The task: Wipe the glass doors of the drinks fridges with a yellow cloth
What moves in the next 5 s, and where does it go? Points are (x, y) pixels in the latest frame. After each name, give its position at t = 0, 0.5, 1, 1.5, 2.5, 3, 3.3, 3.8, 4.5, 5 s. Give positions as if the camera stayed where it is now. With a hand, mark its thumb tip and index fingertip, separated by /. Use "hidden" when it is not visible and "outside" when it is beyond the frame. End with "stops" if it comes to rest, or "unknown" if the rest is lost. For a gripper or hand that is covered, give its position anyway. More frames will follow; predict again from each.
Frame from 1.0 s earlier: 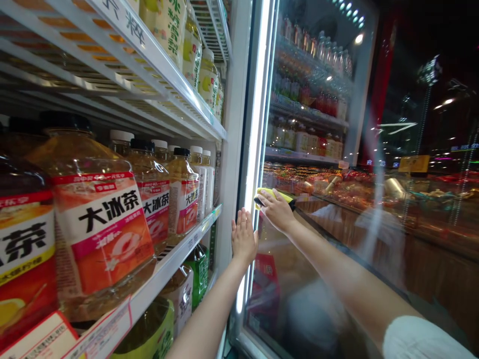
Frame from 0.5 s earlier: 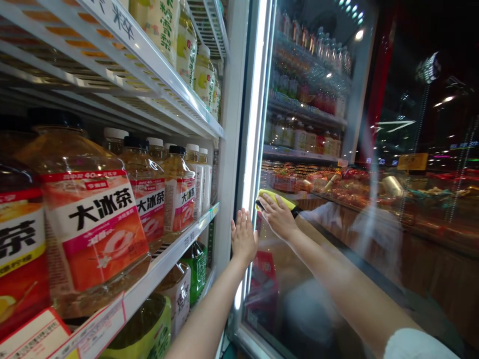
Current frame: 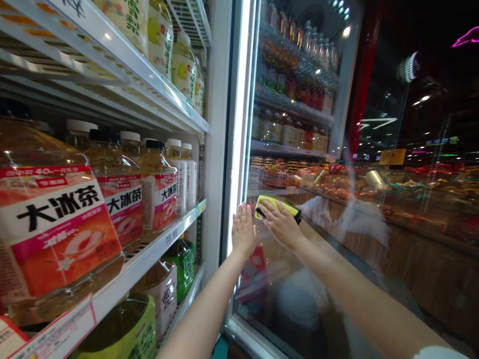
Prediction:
yellow cloth with black backing: (278, 208) (306, 227) (334, 225) (368, 218) (407, 242) (461, 268) outside outside outside outside
left hand: (252, 226)/(249, 205) (264, 223)/(265, 201) (281, 223)/(284, 201) (301, 224)/(305, 202) (343, 238)/(360, 216) (371, 247)/(398, 229) (388, 252)/(420, 237) (430, 267)/(472, 251) (468, 283)/outside (471, 302)/outside
right hand: (266, 220)/(257, 213) (292, 234)/(280, 228) (321, 236)/(305, 225) (354, 232)/(337, 216) (400, 257)/(377, 235) (448, 276)/(417, 251) outside outside outside outside

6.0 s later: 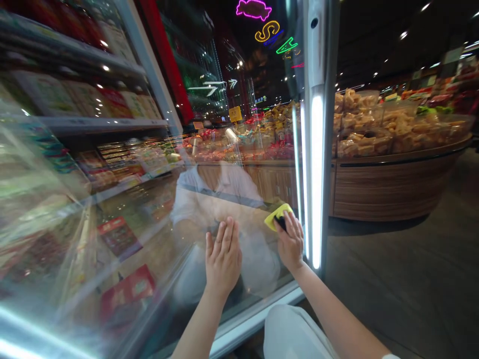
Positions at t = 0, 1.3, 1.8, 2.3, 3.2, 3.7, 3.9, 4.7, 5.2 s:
yellow cloth with black backing: (279, 218) (235, 240) (216, 237) (188, 252) (135, 270) (103, 283) (110, 300) (81, 309) (78, 326)
left hand: (236, 244)/(236, 223) (184, 275)/(171, 255) (161, 284)/(134, 269) (133, 306)/(93, 294) (97, 337)/(49, 324) outside/(11, 343) outside outside outside
right hand: (280, 228)/(270, 215) (233, 252)/(218, 243) (215, 253)/(198, 246) (184, 271)/(163, 264) (112, 300)/(90, 302) (77, 322)/(67, 322) (81, 343)/(59, 353) (55, 356)/outside outside

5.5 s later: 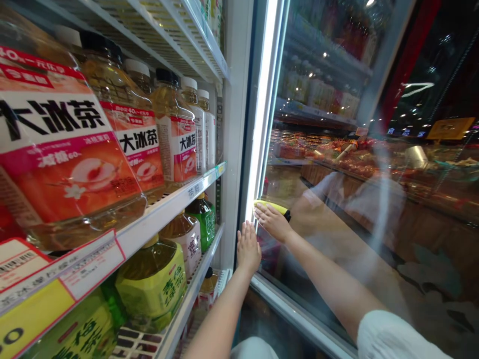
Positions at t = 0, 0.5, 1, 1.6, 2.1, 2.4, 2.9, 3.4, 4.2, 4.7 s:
yellow cloth with black backing: (272, 209) (277, 231) (298, 243) (325, 240) (358, 264) (369, 262) (408, 282) (437, 296) outside outside
left hand: (253, 244)/(253, 223) (252, 246)/(253, 225) (262, 247)/(263, 224) (285, 247)/(288, 223) (304, 248)/(310, 224) (317, 252)/(327, 229) (335, 261)/(349, 240) (360, 272)/(381, 254) (398, 299)/(434, 289) (403, 299)/(439, 291)
right hand: (260, 222)/(253, 215) (267, 241)/(258, 234) (287, 250)/(275, 242) (311, 253)/(299, 239) (339, 269)/(326, 255) (351, 272)/(338, 257) (392, 287)/(377, 266) (436, 309)/(426, 281) outside outside

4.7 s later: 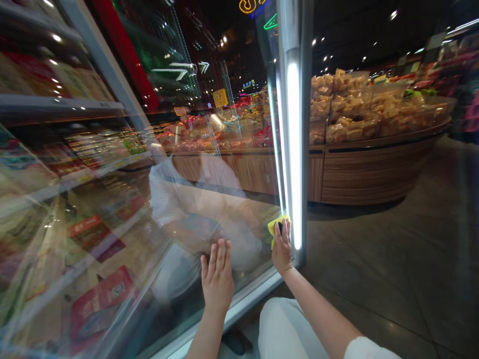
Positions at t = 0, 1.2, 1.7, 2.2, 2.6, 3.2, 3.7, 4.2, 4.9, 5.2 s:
yellow cloth with black backing: (279, 228) (237, 252) (216, 254) (186, 273) (169, 292) (141, 330) (116, 343) outside outside (142, 338)
left hand: (226, 266)/(228, 245) (189, 300)/(175, 286) (175, 316)/(160, 300) (152, 349)/(131, 327) outside/(117, 343) outside outside outside outside outside
right hand: (279, 239)/(277, 224) (240, 261)/(222, 259) (219, 268)/(200, 262) (191, 287)/(167, 288) (169, 307)/(143, 312) outside outside outside outside outside

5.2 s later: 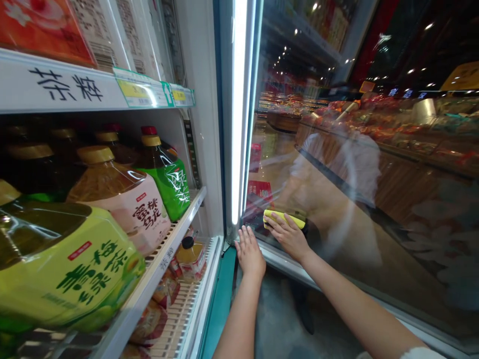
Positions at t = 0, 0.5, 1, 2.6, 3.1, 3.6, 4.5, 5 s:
yellow cloth with black backing: (285, 221) (321, 248) (340, 260) (422, 300) (398, 286) (375, 273) (300, 246) (286, 244)
left hand: (253, 250)/(251, 226) (273, 252)/(270, 225) (303, 257)/(308, 233) (339, 267)/(364, 260) (334, 263)/(356, 250) (305, 255)/(317, 235) (268, 249)/(263, 227) (257, 252)/(248, 235)
right hand: (276, 236)/(265, 229) (309, 253)/(296, 245) (331, 266)/(319, 259) (426, 299)/(465, 311) unknown

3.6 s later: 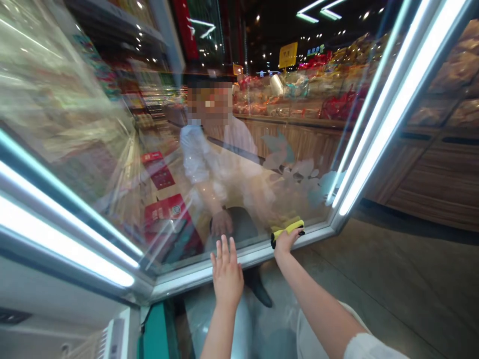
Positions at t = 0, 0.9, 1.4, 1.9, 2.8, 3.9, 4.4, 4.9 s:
yellow cloth with black backing: (287, 232) (229, 253) (214, 263) (192, 271) (228, 255) (286, 236) (321, 216) (330, 217)
left hand: (233, 263)/(231, 239) (194, 288)/(173, 271) (184, 301)/(162, 291) (171, 310)/(153, 305) (203, 289)/(188, 271) (245, 257)/(248, 238) (265, 251)/(270, 233) (267, 238)/(279, 220)
right hand: (271, 222)/(274, 213) (225, 267)/(213, 272) (208, 282)/(192, 288) (184, 295)/(169, 295) (225, 272)/(219, 271) (284, 242)/(278, 243) (315, 227)/(328, 217) (321, 217)/(341, 212)

